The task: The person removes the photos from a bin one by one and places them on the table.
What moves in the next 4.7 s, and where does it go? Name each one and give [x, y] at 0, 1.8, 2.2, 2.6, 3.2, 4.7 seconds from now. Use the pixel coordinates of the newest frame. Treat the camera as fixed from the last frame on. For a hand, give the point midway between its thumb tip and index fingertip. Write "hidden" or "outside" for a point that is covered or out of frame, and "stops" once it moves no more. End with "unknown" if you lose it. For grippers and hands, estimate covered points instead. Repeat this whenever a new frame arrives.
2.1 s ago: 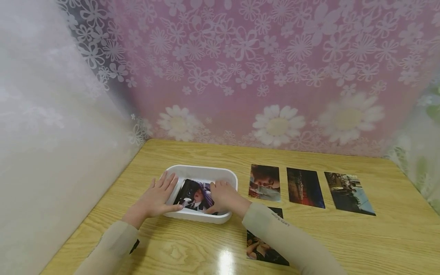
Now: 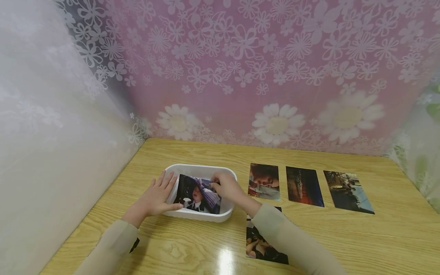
photo of woman in purple hat: [199, 194] [318, 229] [317, 236] stops
right hand: [216, 184] [339, 240] [338, 246] [336, 246] [334, 244] [212, 192]

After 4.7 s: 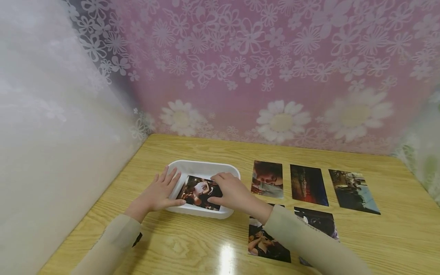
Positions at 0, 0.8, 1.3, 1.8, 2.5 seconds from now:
right hand: [214, 189] [211, 195] [215, 198] [215, 187] unknown

